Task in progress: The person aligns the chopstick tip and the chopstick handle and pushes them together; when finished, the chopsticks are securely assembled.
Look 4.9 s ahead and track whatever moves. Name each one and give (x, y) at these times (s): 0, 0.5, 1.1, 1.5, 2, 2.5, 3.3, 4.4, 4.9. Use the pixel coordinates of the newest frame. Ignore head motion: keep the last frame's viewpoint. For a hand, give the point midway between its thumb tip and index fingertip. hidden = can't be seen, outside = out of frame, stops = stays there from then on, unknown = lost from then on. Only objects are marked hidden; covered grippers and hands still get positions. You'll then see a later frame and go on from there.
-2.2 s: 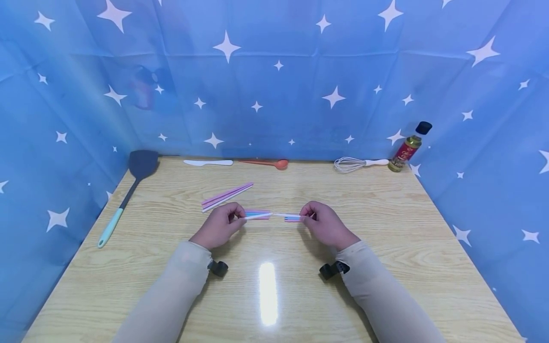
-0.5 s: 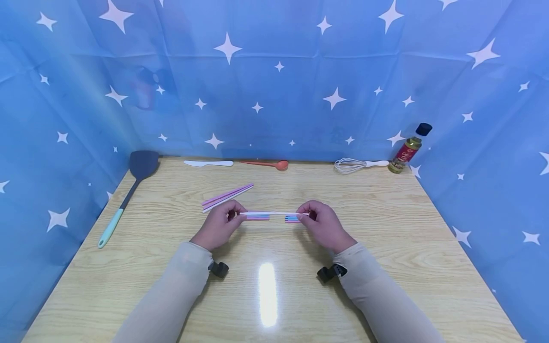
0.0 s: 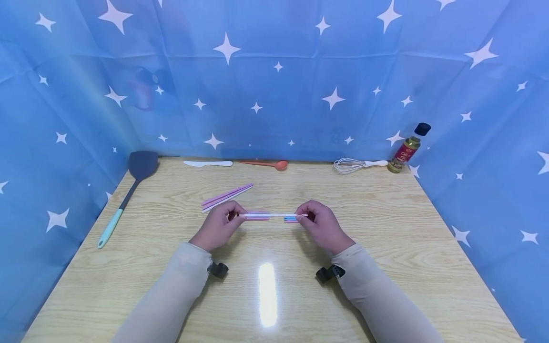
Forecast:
white chopstick handle: (255, 215) (245, 207) (223, 205) (218, 204) stops
white chopstick tip: (289, 214) (279, 203) (247, 195) (242, 194) stops
left hand: (252, 217) (243, 210) (218, 209) (214, 210) (236, 211) (249, 222) (246, 231) (253, 226) (256, 224)
right hand: (304, 216) (304, 210) (303, 210) (303, 211) (306, 220) (307, 225) (308, 229) (299, 225) (299, 224)

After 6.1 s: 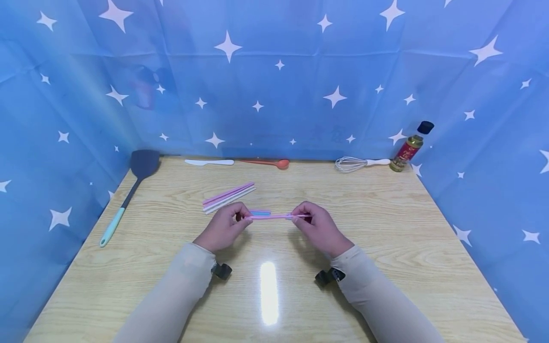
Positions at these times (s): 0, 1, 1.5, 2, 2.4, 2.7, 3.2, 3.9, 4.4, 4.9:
pink chopstick handle: (258, 217) (226, 205) (223, 207) stops
pink chopstick tip: (291, 216) (251, 196) (248, 196) stops
left hand: (257, 220) (220, 208) (218, 213) (214, 213) (234, 213) (239, 212) (248, 213) (252, 214) stops
right hand: (300, 217) (304, 210) (304, 211) (304, 211) (313, 216) stops

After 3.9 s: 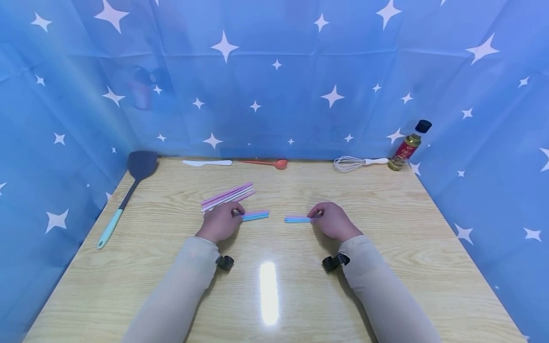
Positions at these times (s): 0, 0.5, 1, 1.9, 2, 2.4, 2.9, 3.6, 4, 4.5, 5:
pink chopstick handle: (255, 212) (256, 215) (256, 216) (260, 211) (260, 210) (260, 210) (258, 215) (257, 215) (255, 214) (234, 211) (225, 209)
pink chopstick tip: (298, 215) (299, 217) (299, 215) (290, 211) (291, 211) (289, 211) (289, 215) (289, 214) (287, 213) (263, 207) (249, 199)
left hand: (251, 215) (250, 219) (252, 217) (255, 212) (255, 212) (254, 211) (252, 213) (253, 216) (249, 215) (230, 212) (218, 218)
right hand: (317, 220) (318, 221) (314, 218) (308, 215) (308, 215) (307, 216) (303, 216) (304, 215) stops

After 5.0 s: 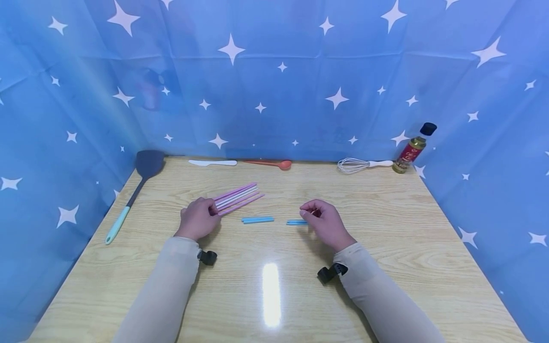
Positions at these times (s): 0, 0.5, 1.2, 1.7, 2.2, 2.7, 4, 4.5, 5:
left hand: (222, 217) (221, 214) (256, 223) (254, 226) (250, 229) (256, 223) stops
right hand: (308, 211) (311, 213) (312, 227) (314, 230) (308, 226) (303, 223) (303, 219) stops

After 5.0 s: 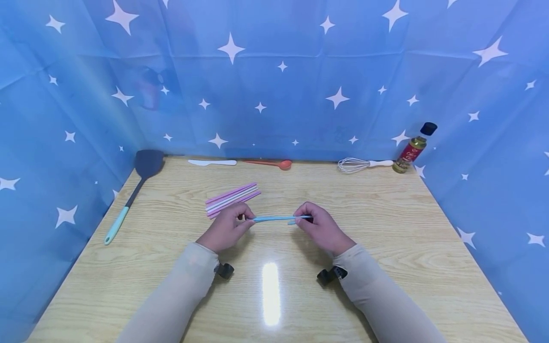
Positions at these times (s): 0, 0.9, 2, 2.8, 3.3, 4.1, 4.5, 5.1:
blue chopstick handle: (263, 218) (232, 209) (227, 208) stops
blue chopstick tip: (294, 217) (254, 198) stops
left hand: (260, 222) (226, 218) (248, 220) (250, 228) (253, 222) (253, 218) stops
right hand: (302, 218) (305, 213) (309, 220) (313, 231) (308, 226) (307, 224) (306, 221) (304, 221)

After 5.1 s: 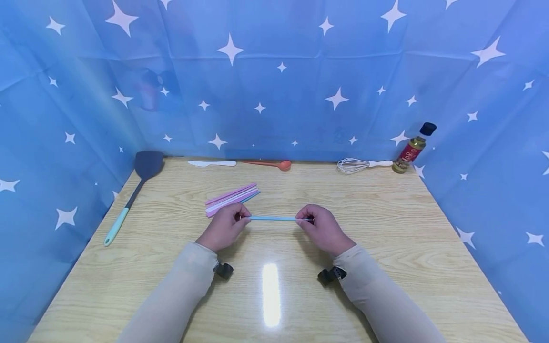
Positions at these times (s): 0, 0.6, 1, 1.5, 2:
blue chopstick handle: (261, 218) (245, 212) (235, 213) (227, 211) (228, 212)
blue chopstick tip: (291, 219) (274, 208) (259, 203) (252, 198) (253, 198)
left hand: (256, 220) (239, 214) (224, 219) (223, 213) (222, 209)

